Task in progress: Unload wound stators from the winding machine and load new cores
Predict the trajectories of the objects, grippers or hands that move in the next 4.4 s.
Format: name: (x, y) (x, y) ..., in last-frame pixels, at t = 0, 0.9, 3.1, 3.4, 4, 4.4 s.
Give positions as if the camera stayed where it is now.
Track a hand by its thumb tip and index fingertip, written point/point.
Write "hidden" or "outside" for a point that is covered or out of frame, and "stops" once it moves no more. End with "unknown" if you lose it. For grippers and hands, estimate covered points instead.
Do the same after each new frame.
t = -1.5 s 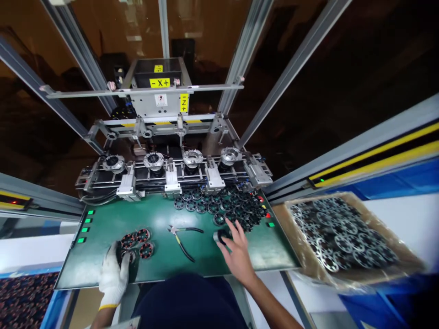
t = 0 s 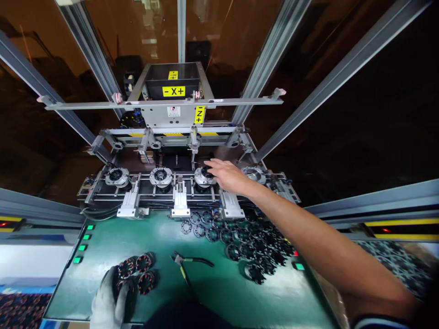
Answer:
black unwound stator core: (254, 272) (254, 272) (256, 174) stops
right hand: (216, 178)/(206, 174) (272, 281)/(270, 271) (277, 177)/(260, 173) (283, 183)/(256, 176) (278, 183)/(254, 175) (236, 185)/(214, 178)

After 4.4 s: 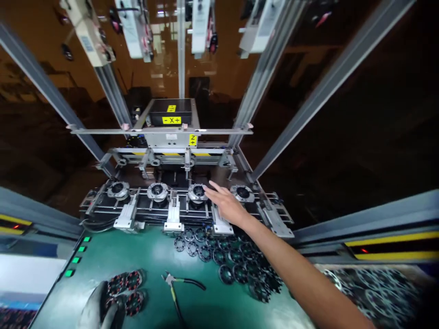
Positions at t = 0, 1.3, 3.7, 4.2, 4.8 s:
right hand: (224, 202)/(205, 194) (122, 195)/(114, 191) unknown

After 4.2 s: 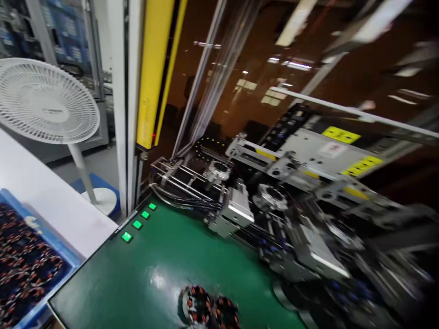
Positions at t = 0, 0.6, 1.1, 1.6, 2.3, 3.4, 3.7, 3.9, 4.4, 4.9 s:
copper-wound stator: (197, 304) (197, 304) (197, 304) (197, 304) (197, 304) (197, 304) (197, 304) (197, 304) outside outside

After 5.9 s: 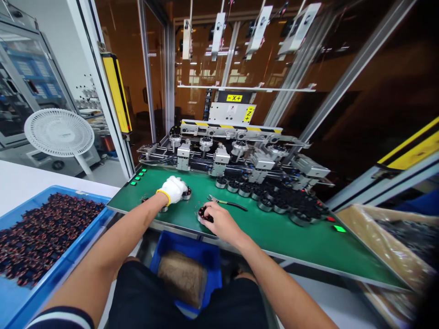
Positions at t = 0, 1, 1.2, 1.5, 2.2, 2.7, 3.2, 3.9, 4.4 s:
green-handled cutting pliers: (222, 203) (222, 203) (222, 203) (222, 203) (222, 203) (222, 203) (228, 208) (248, 227) (209, 290)
copper-wound stator: (186, 193) (180, 201) (181, 201) hidden hidden hidden hidden (181, 202) (181, 202)
copper-wound stator: (204, 216) (204, 195) (204, 195) (204, 195) (201, 203) (202, 204) (196, 213) (164, 244) (166, 255)
left hand: (186, 198)/(184, 192) (180, 208)/(179, 203) (179, 210)/(178, 205) (194, 201)/(191, 192) (202, 211)/(199, 200) (203, 214)/(200, 206) (196, 222)/(197, 219) (168, 250)/(169, 244) (171, 259)/(171, 252)
right hand: (202, 221)/(204, 219) (191, 214)/(189, 215) (205, 224)/(199, 223) (214, 212)/(214, 210) (204, 209)/(206, 212) (238, 213)/(232, 207) (222, 219)/(226, 202) (258, 239)/(240, 229) outside/(203, 284)

